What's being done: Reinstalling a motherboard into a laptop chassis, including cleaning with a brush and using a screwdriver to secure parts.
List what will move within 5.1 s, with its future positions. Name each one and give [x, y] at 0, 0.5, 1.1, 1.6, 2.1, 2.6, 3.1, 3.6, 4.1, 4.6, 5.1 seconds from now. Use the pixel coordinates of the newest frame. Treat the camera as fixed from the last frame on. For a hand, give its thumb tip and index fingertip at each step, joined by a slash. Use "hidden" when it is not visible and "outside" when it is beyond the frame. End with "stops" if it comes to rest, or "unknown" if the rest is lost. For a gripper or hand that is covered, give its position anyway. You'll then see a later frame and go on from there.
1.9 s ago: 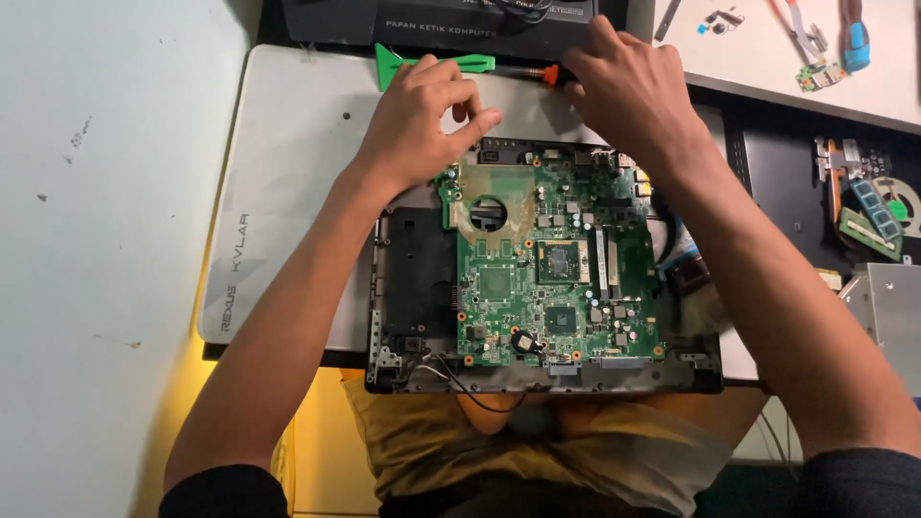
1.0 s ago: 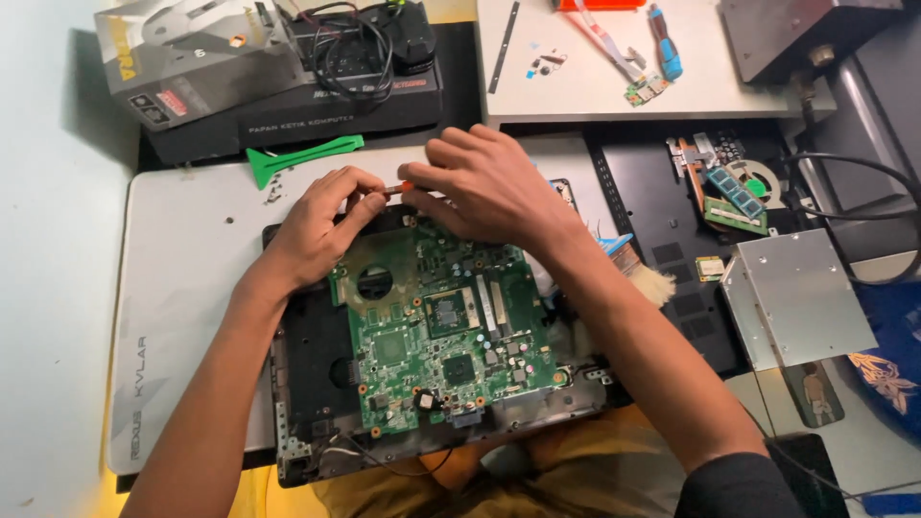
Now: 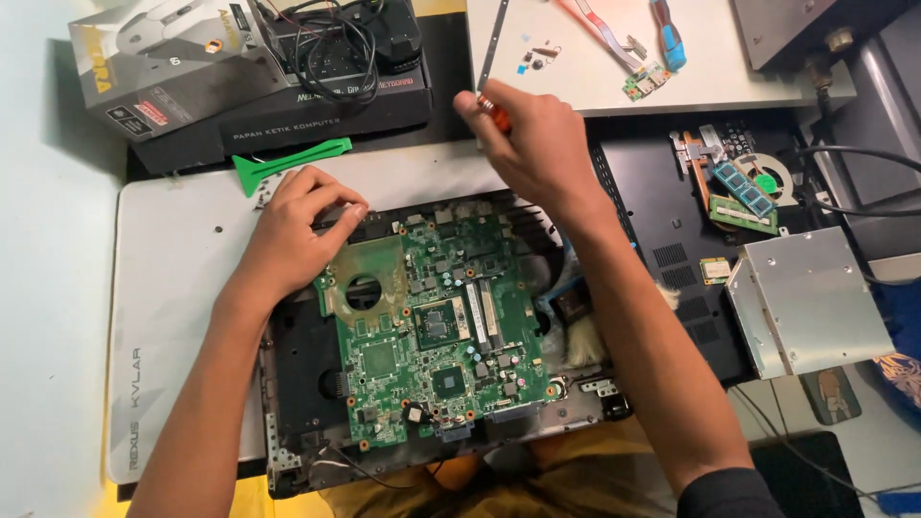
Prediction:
orange and black screwdriver: [499, 118] outside outside [534, 20] [426, 218] [450, 209] [441, 228] stops
left hand: [359, 209]/[365, 211] [361, 203]/[364, 208] [362, 206]/[365, 209] [358, 185]/[353, 190] [381, 237]/[369, 233] [372, 230]/[372, 206] [370, 224]/[362, 217] [374, 227]/[367, 225] [382, 235]/[373, 235] [378, 230]/[366, 228] [382, 235]/[366, 224]
right hand: [461, 102]/[497, 136] outside outside [466, 44]/[457, 30] [383, 249]/[388, 219] [424, 231]/[412, 201] [424, 237]/[392, 205] [428, 238]/[403, 213] [443, 241]/[411, 210] [425, 236]/[409, 221] [417, 235]/[406, 221]

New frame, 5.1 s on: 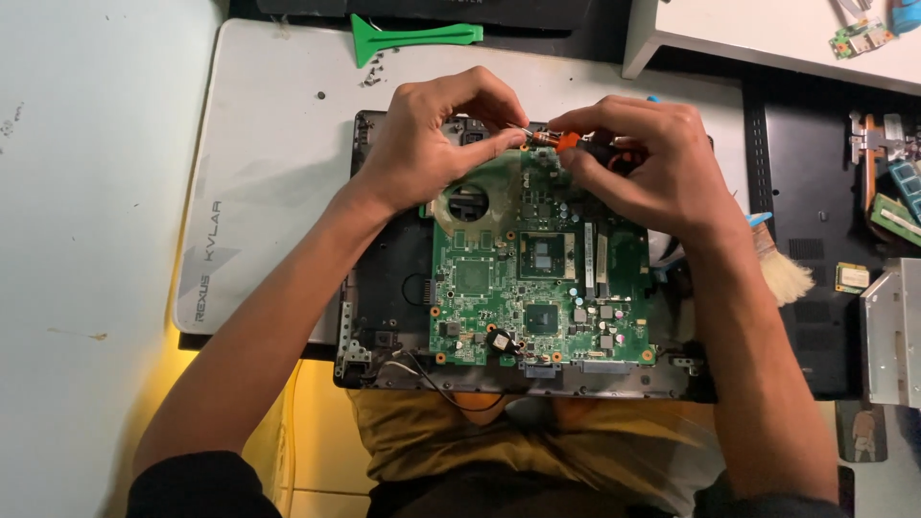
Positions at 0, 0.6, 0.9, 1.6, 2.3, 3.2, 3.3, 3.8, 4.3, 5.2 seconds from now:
orange and black screwdriver: [590, 148] [587, 140] [607, 101] [628, 199] [630, 214] [627, 218] [621, 213] [620, 217] [617, 224] [610, 227]
left hand: [529, 141]/[521, 122] [527, 139]/[527, 110] [530, 147]/[526, 120] [534, 287]/[564, 208] [531, 284]/[561, 211] [534, 283]/[562, 210] [532, 285]/[563, 208] [530, 282]/[559, 209] [530, 283]/[559, 209] [532, 280]/[553, 242]
right hand: [563, 153]/[552, 134] [566, 149]/[564, 118] [595, 117]/[626, 65] [599, 220]/[644, 157] [583, 229]/[636, 183] [589, 237]/[622, 193] [579, 231]/[621, 182] [584, 232]/[643, 217] [580, 251]/[627, 225] [585, 254]/[598, 212]

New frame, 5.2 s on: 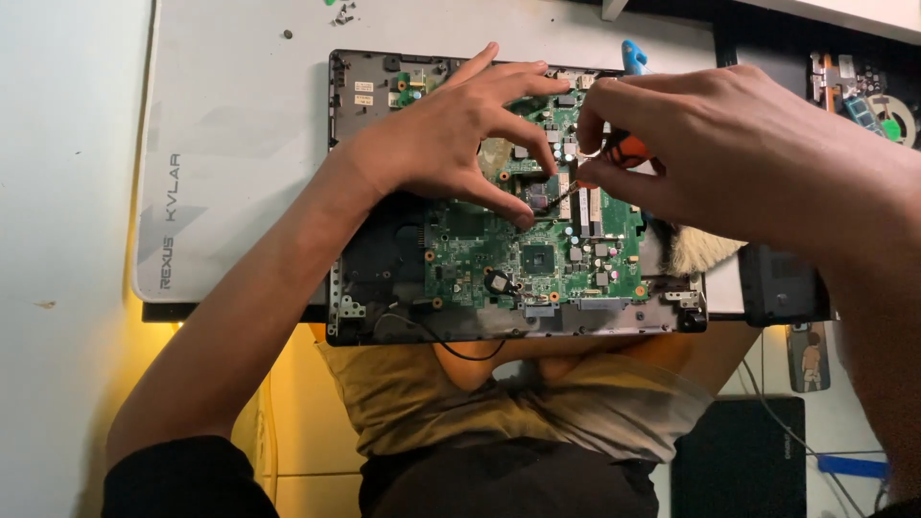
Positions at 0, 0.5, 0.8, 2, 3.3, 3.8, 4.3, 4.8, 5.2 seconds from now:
left hand: [531, 220]/[549, 181] [534, 225]/[542, 177] [532, 220]/[533, 164] [530, 222]/[529, 171] [529, 219]/[527, 170] [532, 224]/[525, 171] [534, 226]/[530, 172] [518, 199]/[535, 182] [521, 179]/[534, 180]
right hand: [588, 183]/[599, 140] [575, 174]/[613, 139] [579, 179]/[592, 139] [572, 132]/[653, 126] [583, 150]/[687, 158] [594, 172]/[642, 144] [599, 183]/[587, 148] [587, 155]/[592, 120] [592, 175]/[580, 141]

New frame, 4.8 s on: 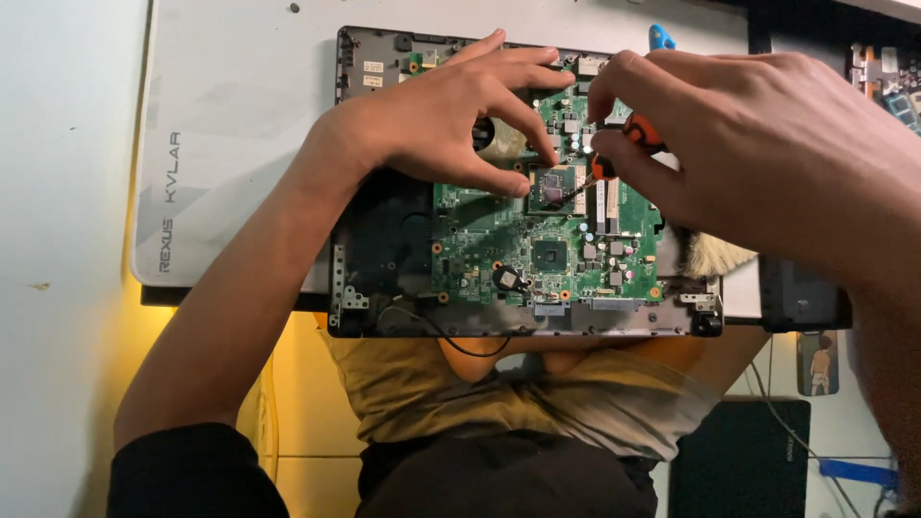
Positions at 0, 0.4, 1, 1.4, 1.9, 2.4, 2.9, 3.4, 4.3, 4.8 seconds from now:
orange and black screwdriver: [625, 144] [619, 152] [637, 148] [635, 149] [642, 150] [630, 151] [624, 152] [633, 159] [676, 168] [702, 212]
left hand: [530, 191]/[548, 173] [533, 170]/[547, 171] [535, 176]/[551, 171] [537, 175]/[549, 173] [534, 175]/[548, 175] [537, 174]/[551, 171] [537, 176]/[550, 171] [536, 176]/[550, 173] [537, 183]/[550, 173] [554, 218]/[570, 186]
right hand: [606, 146]/[614, 109] [610, 169]/[600, 131] [586, 183]/[652, 110] [602, 175]/[674, 116] [600, 144]/[735, 176] [620, 173]/[657, 134] [643, 172]/[623, 128] [608, 179]/[621, 155] [647, 206]/[681, 151] [703, 200]/[700, 210]

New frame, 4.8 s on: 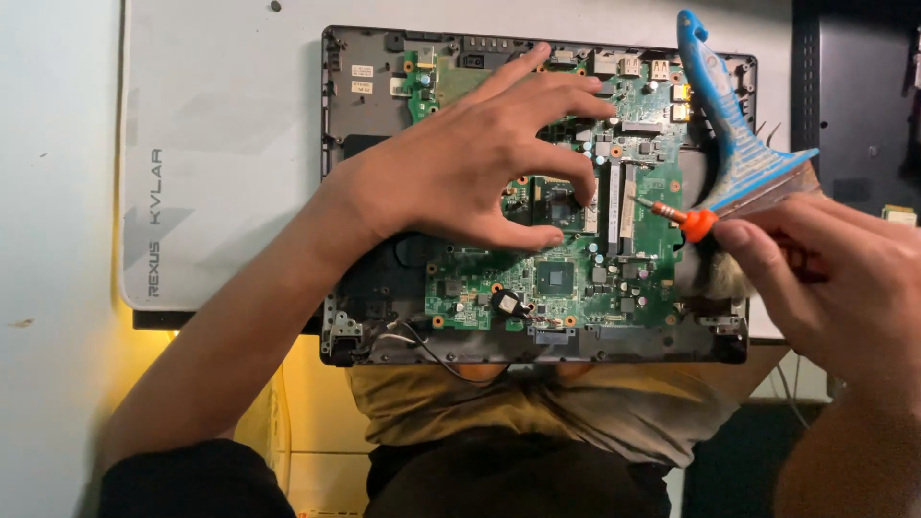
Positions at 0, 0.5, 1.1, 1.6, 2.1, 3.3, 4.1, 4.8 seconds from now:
orange and black screwdriver: [727, 235] [717, 225] [708, 207] [654, 162] [632, 170] [697, 222] [694, 224] [703, 181]
left hand: [560, 240]/[577, 206] [544, 228]/[546, 161] [538, 221]/[547, 177] [555, 219]/[551, 179] [552, 228]/[544, 186] [550, 228]/[545, 175] stops
right hand: [728, 222]/[724, 231] [701, 228]/[721, 211] [684, 219]/[699, 174] [630, 166]/[657, 146] [607, 178]/[636, 153] [672, 237]/[692, 216] [655, 223]/[682, 218] [685, 220]/[686, 152]

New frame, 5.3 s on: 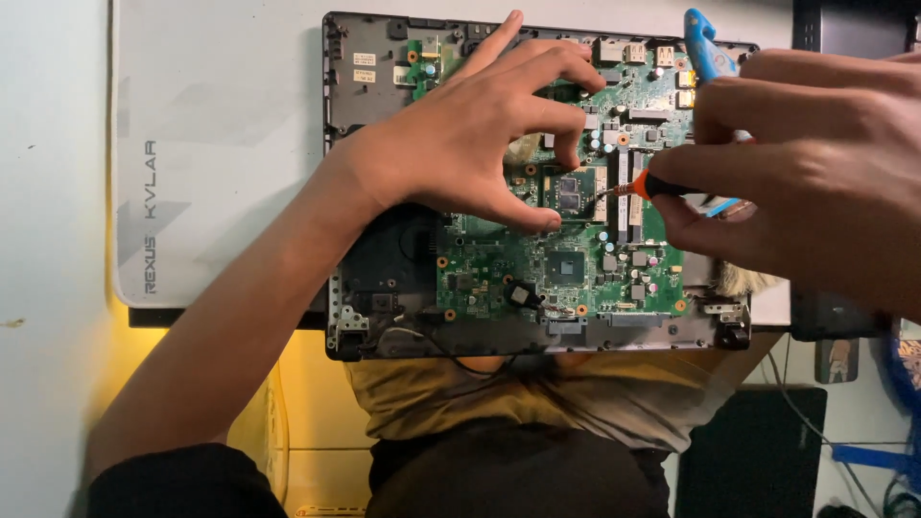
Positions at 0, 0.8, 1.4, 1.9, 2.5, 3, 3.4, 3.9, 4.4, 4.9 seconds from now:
orange and black screwdriver: [669, 184] [664, 175] [663, 167] [664, 161] [646, 179] [648, 175] [731, 54] [681, 86] [702, 85] [690, 89]
left hand: [559, 221]/[551, 170] [558, 235]/[546, 169] [561, 234]/[548, 172] [559, 234]/[548, 173] [560, 233]/[555, 178] [560, 235]/[550, 173] [543, 182]/[552, 163] [544, 170]/[541, 164] stops
right hand: [651, 191]/[670, 177] [610, 213]/[660, 136] [625, 194]/[685, 170] [618, 174]/[680, 165] [630, 212]/[669, 172] [616, 208]/[707, 197] [673, 68]/[717, 66] [640, 85]/[679, 74] [686, 88]/[695, 63] [673, 88]/[683, 62]

